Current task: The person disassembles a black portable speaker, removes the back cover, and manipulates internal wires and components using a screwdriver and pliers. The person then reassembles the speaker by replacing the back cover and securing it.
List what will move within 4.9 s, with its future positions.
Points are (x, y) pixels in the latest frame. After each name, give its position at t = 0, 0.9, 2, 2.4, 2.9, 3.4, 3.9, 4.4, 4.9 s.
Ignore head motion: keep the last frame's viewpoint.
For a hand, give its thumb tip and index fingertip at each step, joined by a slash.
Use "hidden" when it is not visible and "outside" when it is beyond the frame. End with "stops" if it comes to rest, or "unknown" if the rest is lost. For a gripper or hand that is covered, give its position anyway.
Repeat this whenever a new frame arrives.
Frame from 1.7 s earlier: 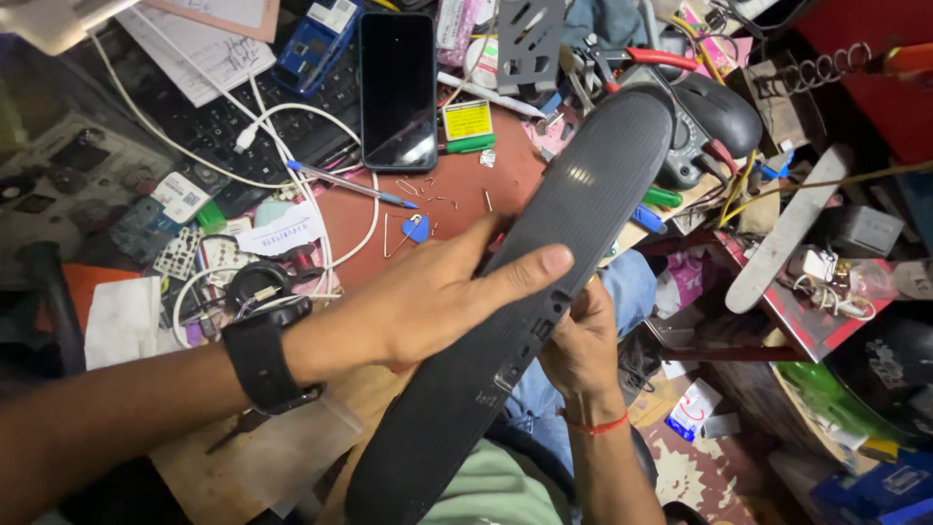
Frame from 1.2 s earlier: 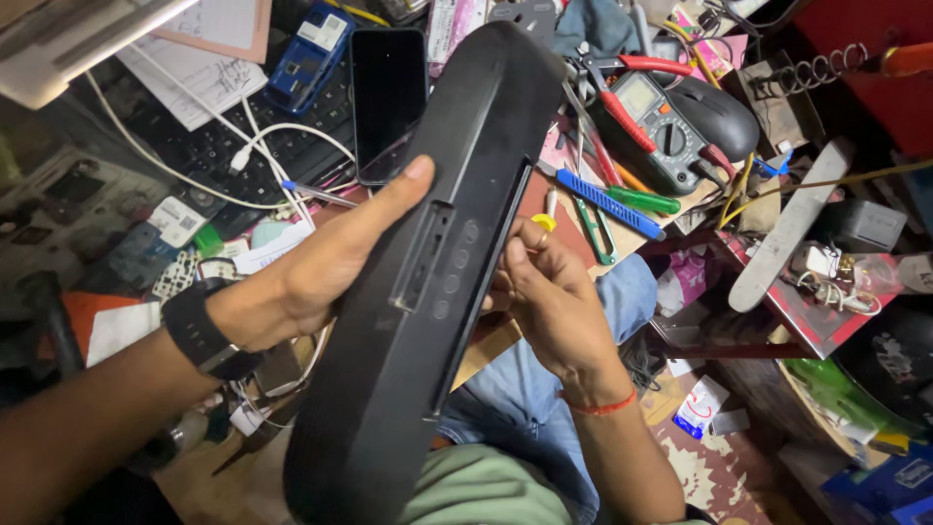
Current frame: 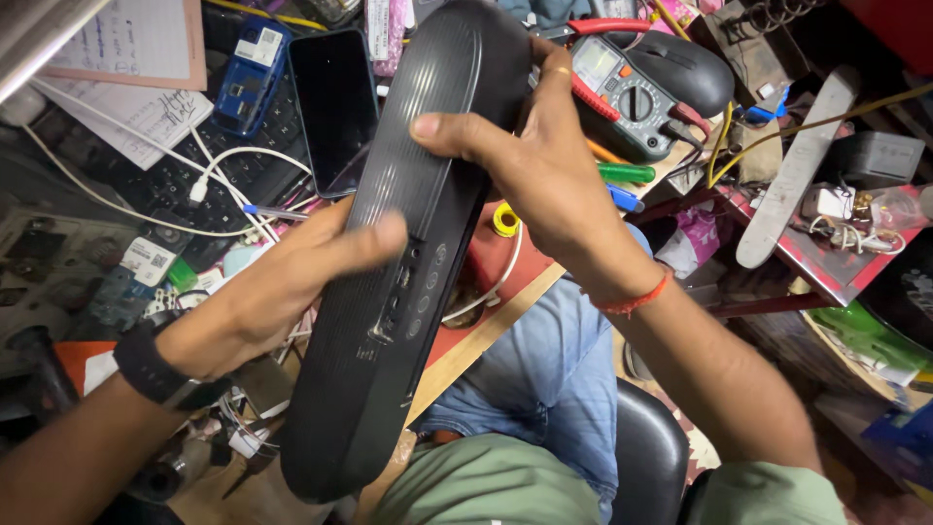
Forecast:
black speaker outer shell: (408, 255) (354, 261) (362, 249) (365, 255) (366, 250) (375, 259) (380, 263) (362, 215) (354, 235)
black speaker front panel with green LED strip: hidden hidden hidden hidden hidden hidden hidden (424, 202) (399, 223)
left hand: (392, 225)/(439, 229) (273, 284)/(408, 271) (273, 243)/(418, 259) (298, 291)/(424, 291) (339, 315)/(424, 247) (332, 283)/(431, 277) (307, 237)/(440, 263) (359, 238)/(420, 232) (338, 236)/(438, 218)
right hand: (433, 124)/(504, 42) (456, 211)/(449, 34) (425, 271)/(307, 220) (418, 285)/(301, 246) (447, 249)/(417, 130) (415, 271)/(416, 175) (401, 268)/(417, 178) (366, 243)/(423, 74) (360, 266)/(401, 137)

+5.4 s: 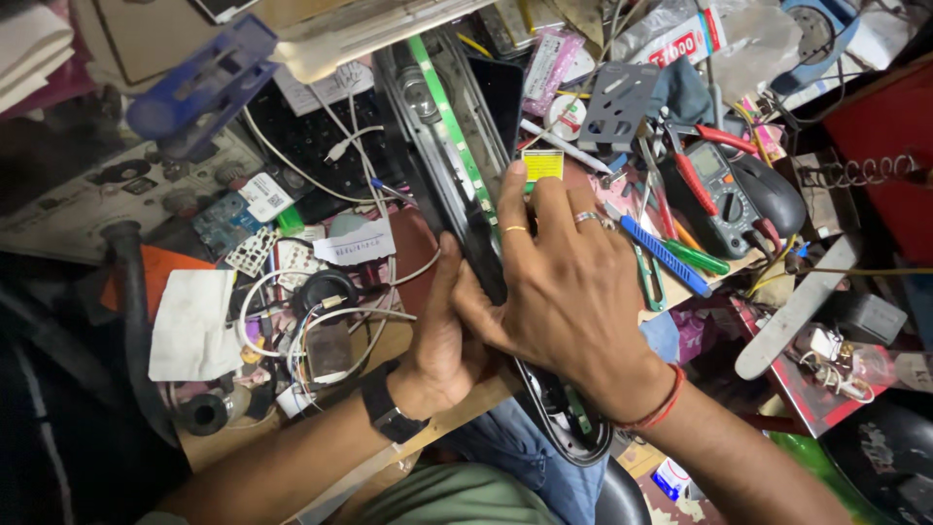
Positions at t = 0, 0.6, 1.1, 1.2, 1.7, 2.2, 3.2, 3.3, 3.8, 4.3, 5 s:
black speaker outer shell: (445, 241) (433, 233) (436, 225) (435, 227) (433, 230) (434, 229) (435, 220) (431, 217) hidden hidden (453, 237)
left hand: (442, 244)/(513, 239) (420, 251)/(504, 268) (431, 250)/(504, 265) (430, 247)/(506, 266) (427, 239)/(512, 266) (435, 243)/(505, 270) (529, 290)/(517, 255) (506, 271)/(519, 259) unknown
right hand: (459, 267)/(516, 166) (456, 291)/(474, 283) (452, 282)/(477, 280) (463, 290)/(475, 283) (469, 295)/(472, 278) (470, 305)/(473, 283) (474, 296)/(472, 258) (473, 301)/(469, 264) (410, 243)/(438, 201) (399, 281)/(456, 204) (475, 303)/(530, 201)

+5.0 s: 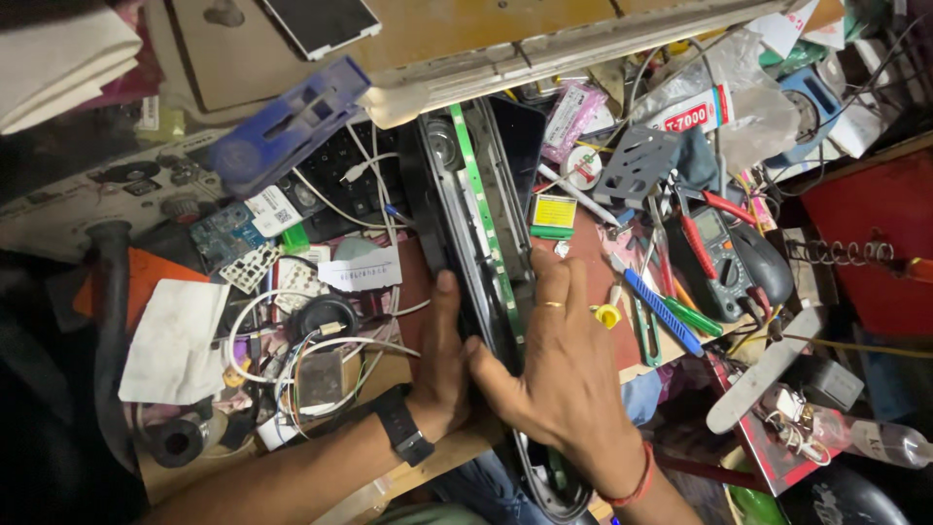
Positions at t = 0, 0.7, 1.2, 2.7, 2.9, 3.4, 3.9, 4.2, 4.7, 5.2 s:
black speaker outer shell: (455, 270) (462, 291) (468, 289) (450, 283) (452, 284) (447, 283) (449, 286) (457, 285) (442, 286) (430, 300)
black speaker front panel with green LED strip: (500, 284) (519, 291) (539, 295) (514, 296) (511, 296) (499, 289) (498, 292) (508, 299) (477, 296) (467, 300)
left hand: (441, 282)/(506, 281) (433, 278)/(505, 276) (489, 303)/(487, 267) (467, 295)/(485, 278) (459, 305)/(480, 280) (449, 298)/(480, 287) (445, 300)/(474, 276) (435, 303)/(470, 277) (423, 311)/(436, 265) (423, 295)/(407, 248)
right hand: (474, 341)/(540, 246) (498, 350)/(563, 247) (511, 349)/(576, 244) (490, 365)/(521, 293) (492, 357)/(534, 298) (501, 293)/(519, 258) (506, 285)/(528, 259) (503, 295)/(547, 238) (485, 292)/(517, 241) (470, 286)/(506, 223)

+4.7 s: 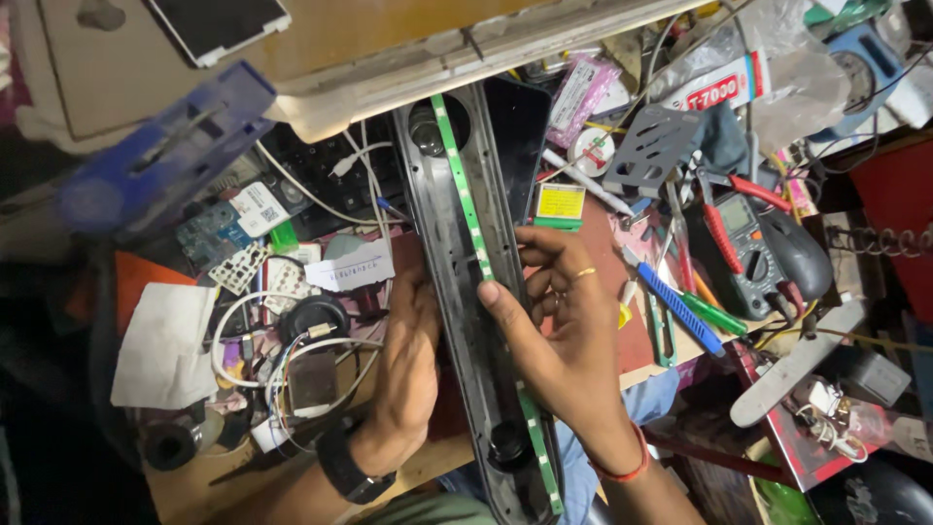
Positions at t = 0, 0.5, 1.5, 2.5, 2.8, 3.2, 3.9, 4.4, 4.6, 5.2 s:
black speaker outer shell: (437, 284) (428, 298) (412, 288) (427, 280) stops
black speaker front panel with green LED strip: (478, 292) (467, 296) (513, 274) (528, 275) (545, 279) (551, 284) (531, 283) stops
small green circuit board: hidden hidden hidden (495, 297) (487, 297) (478, 303) (466, 303) (471, 308) (478, 310) hidden
left hand: (424, 307)/(439, 257) (425, 288)/(410, 239) (468, 311)/(447, 234) (483, 292)/(485, 256) (472, 294)/(482, 250) (462, 301)/(471, 263) (441, 281)/(451, 255) (438, 281)/(442, 255) (440, 280)/(430, 260) (463, 321)/(452, 300)
right hand: (487, 288)/(521, 234) (470, 282)/(509, 214) (491, 366)/(569, 241) (520, 376)/(578, 254) (540, 383)/(595, 253) (543, 392)/(603, 253) (533, 372)/(583, 254) (493, 350)/(447, 245) (493, 341)/(450, 254) (533, 368)/(508, 289)

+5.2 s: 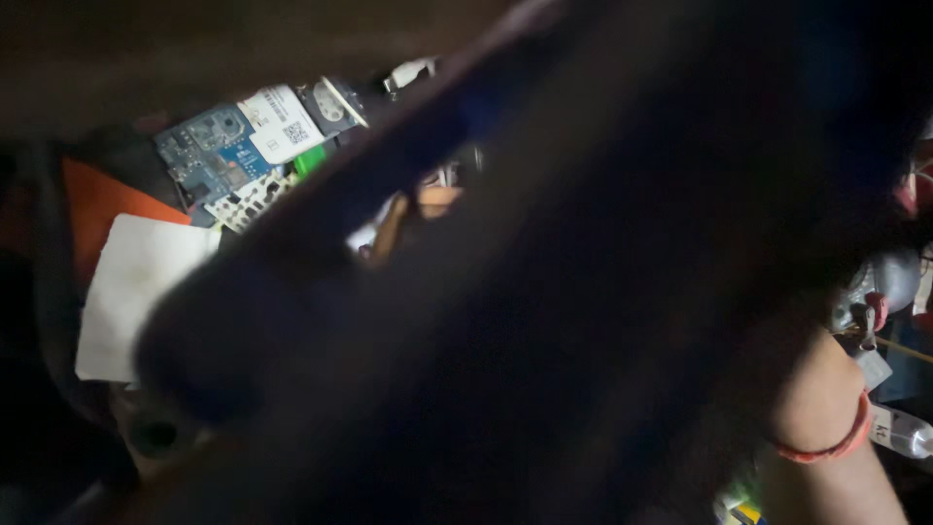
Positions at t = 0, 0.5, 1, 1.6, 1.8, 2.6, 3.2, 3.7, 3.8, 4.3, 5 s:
black speaker outer shell: (526, 268) (526, 268) (530, 287) (525, 284) (513, 284) (511, 282) (515, 263) (505, 263) (511, 260) stops
black speaker front panel with green LED strip: (620, 268) (620, 268) (620, 268) (620, 268) (620, 268) (620, 268) (601, 260) (598, 253) (606, 251) (616, 257) (607, 253)
small green circuit board: hidden hidden (522, 294) (522, 295) (521, 293) (529, 283) (529, 268) stops
left hand: (487, 274)/(476, 248) (487, 290)/(468, 260) (459, 288)/(413, 207) (464, 285)/(418, 203) (464, 288)/(414, 208) (489, 286)/(442, 199) (497, 288)/(446, 175) (457, 258)/(442, 182) (451, 248)/(434, 173) (451, 238)/(442, 187) (501, 289)/(444, 195)
right hand: (591, 357)/(581, 266) (573, 360)/(561, 269) (536, 344)/(517, 248) (532, 339)/(514, 253) (536, 338)/(517, 251) (559, 349)/(539, 254) (601, 378)/(650, 272) (576, 368)/(634, 268) (582, 366)/(641, 272) (588, 379)/(655, 286) (587, 375)/(640, 274)

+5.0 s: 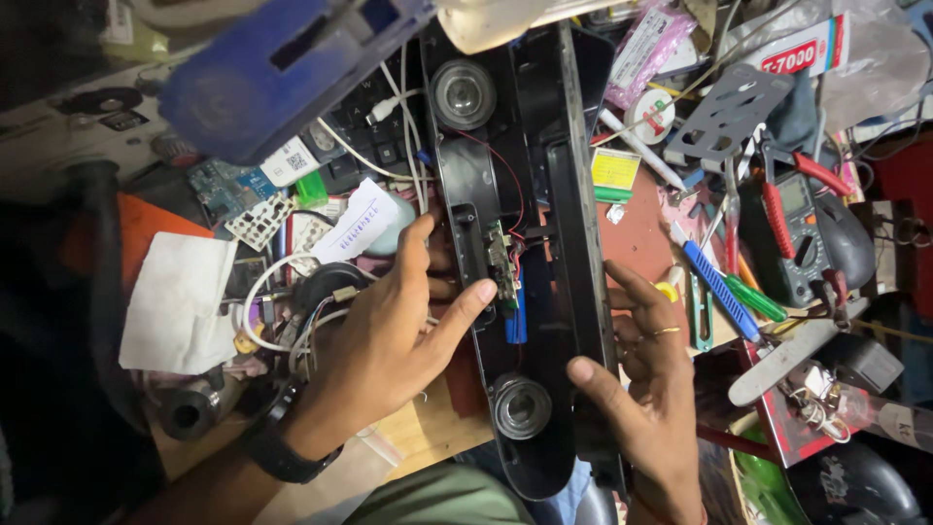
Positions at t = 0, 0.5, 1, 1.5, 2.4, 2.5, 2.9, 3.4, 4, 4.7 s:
black speaker outer shell: (491, 262) (483, 266) (452, 261) (448, 246) (409, 225) (410, 222) (423, 219) (450, 266) (503, 280) (466, 214)
black speaker front panel with green LED strip: (580, 255) (577, 254) (545, 233) (526, 239) (481, 244) (479, 244) (483, 254) (473, 295) (505, 289) (491, 287)
small green circuit board: (503, 265) (506, 259) (487, 237) (491, 236) (466, 222) (465, 224) (475, 244) (477, 298) (488, 296) (496, 295)
left hand: (484, 291)/(431, 215) (488, 277)/(481, 233) (442, 208)/(465, 169) (456, 201)/(465, 159) (450, 206)/(451, 128) (444, 219)/(444, 123) (443, 245)/(446, 135) (454, 303)/(470, 156) (508, 322)/(521, 165) (480, 239)/(496, 121)
right hand: (570, 366)/(614, 272) (559, 370)/(599, 256) (536, 318)/(550, 237) (508, 303)/(500, 270) (446, 309)/(480, 240) (441, 312)/(477, 247) (423, 321)/(476, 260) (406, 356)/(472, 298) (414, 349)/(480, 299) (429, 359)/(495, 298)

